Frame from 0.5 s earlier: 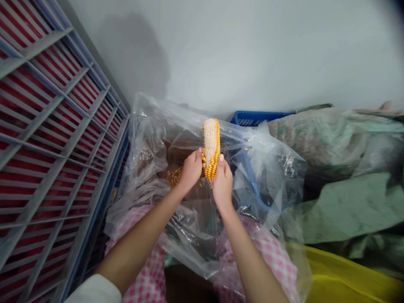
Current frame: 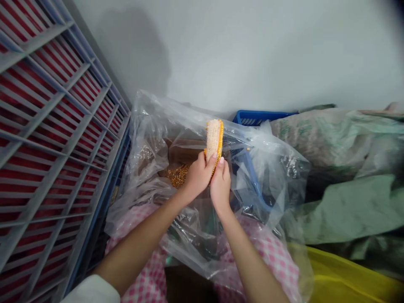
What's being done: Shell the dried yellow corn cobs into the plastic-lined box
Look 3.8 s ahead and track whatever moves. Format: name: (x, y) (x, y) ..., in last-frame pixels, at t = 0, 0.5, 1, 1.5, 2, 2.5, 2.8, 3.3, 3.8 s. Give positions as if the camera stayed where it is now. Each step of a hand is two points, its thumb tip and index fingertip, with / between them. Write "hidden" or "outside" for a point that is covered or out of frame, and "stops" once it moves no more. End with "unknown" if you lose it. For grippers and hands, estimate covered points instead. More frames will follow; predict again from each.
left hand: (214, 155)/(212, 157) (211, 156)/(210, 163) (214, 154)/(211, 158) (204, 148)/(212, 157) (210, 155)/(211, 165) (200, 147)/(213, 159) (201, 148)/(211, 159) (202, 148)/(208, 166) (211, 148)/(213, 159)
right hand: (223, 160)/(213, 159) (219, 161)/(212, 162) (218, 160)/(212, 159) (223, 158)/(212, 162) (221, 159)/(213, 162) (219, 159)/(211, 161) (213, 161)/(211, 157) (220, 162)/(213, 161) (227, 158)/(213, 157)

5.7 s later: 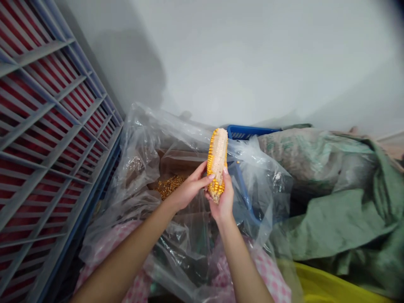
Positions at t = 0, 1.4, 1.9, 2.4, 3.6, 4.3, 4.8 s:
partly shelled yellow corn cob: (217, 163) (210, 164) (211, 165) (205, 170) (203, 167) (196, 172) (210, 183)
small green-handled metal pick: hidden hidden hidden hidden hidden (225, 181) (234, 163)
left hand: (215, 177)/(216, 160) (211, 174)/(215, 161) (210, 173)/(215, 162) (213, 175)/(214, 168) (198, 155)/(208, 158) (193, 156)/(197, 161) (208, 173)/(211, 177)

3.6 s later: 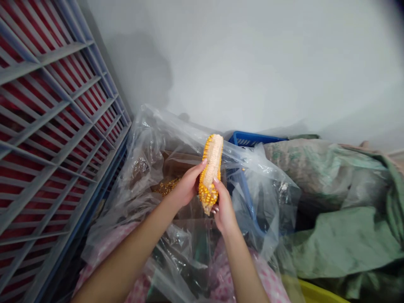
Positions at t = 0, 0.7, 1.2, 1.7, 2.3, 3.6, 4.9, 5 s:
partly shelled yellow corn cob: (211, 173) (202, 177) (216, 190) (215, 185) (221, 184) (220, 185) (219, 189) (218, 188)
small green-handled metal pick: hidden (232, 188) (243, 171) (241, 177) (238, 181) (238, 182) (243, 172) (241, 170)
left hand: (207, 161)/(215, 164) (201, 161)/(204, 166) (216, 180)/(217, 183) (214, 177)/(216, 179) (217, 182)/(218, 182) (218, 182)/(219, 184) (222, 186)/(221, 188) (221, 185)/(220, 187)
right hand: (213, 179)/(206, 181) (233, 174)/(228, 174) (234, 172)/(231, 168) (243, 171)/(233, 167) (246, 169)/(237, 181) (255, 173)/(231, 178) (255, 171)/(234, 180) (244, 171)/(231, 177)

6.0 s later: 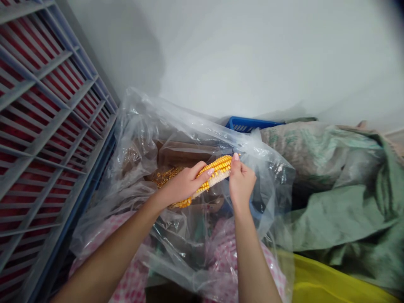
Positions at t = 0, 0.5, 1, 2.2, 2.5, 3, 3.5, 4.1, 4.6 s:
partly shelled yellow corn cob: (206, 179) (207, 172) (206, 169) (203, 165) (202, 173) (201, 169) (203, 165) (206, 169) (203, 173)
small green-handled metal pick: (239, 160) (231, 165) (227, 170) (217, 158) (215, 159) (212, 160) (218, 158) (217, 166) (217, 166)
left hand: (212, 172)/(211, 176) (210, 166)/(208, 172) (207, 164)/(205, 168) (196, 157)/(201, 165) (199, 162)/(200, 170) (195, 157)/(200, 165) (200, 161)/(201, 166) (204, 164)/(202, 172) (202, 164)/(201, 173)
right hand: (234, 157)/(231, 175) (221, 157)/(215, 159) (233, 156)/(218, 165) (210, 158)/(206, 163) (206, 159)/(205, 169) (204, 159)/(202, 166) (217, 158)/(206, 163) (205, 160)/(208, 165) (205, 161)/(207, 166)

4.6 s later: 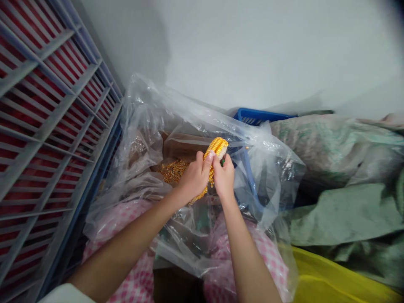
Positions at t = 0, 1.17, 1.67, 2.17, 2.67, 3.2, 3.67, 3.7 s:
small green-handled metal pick: (225, 158) (226, 160) (228, 155) (232, 161) (241, 147) (242, 148) stops
left hand: (210, 155)/(208, 164) (211, 155)/(208, 162) (213, 159)/(209, 166) (212, 157)/(210, 164) (220, 167)/(214, 172) (213, 160)/(209, 171) (216, 161)/(210, 171) (217, 161)/(210, 172)
right hand: (213, 153)/(214, 158) (229, 148)/(215, 155) (222, 150)/(218, 162) (247, 149)/(223, 159) (238, 148)/(228, 160) (237, 151)/(225, 157) (238, 145)/(231, 152) (236, 145)/(232, 152)

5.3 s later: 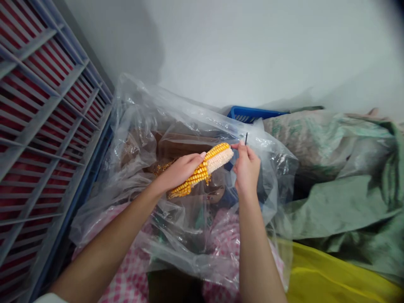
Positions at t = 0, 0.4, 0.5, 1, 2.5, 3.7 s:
partly shelled yellow corn cob: (203, 169) (214, 172) (214, 175) (220, 170) (200, 167) (212, 171)
small green-handled metal pick: (246, 143) (237, 148) (241, 146) (239, 144) (222, 162) hidden
left hand: (206, 154)/(210, 164) (216, 168)/(214, 164) (213, 164)/(217, 167) (213, 167)/(212, 176) (192, 150)/(209, 165) (205, 163)/(209, 171)
right hand: (246, 142)/(230, 148) (224, 144)/(226, 149) (230, 143)/(229, 147) (254, 148)/(229, 151) (226, 150)/(216, 153) (228, 151)/(214, 160)

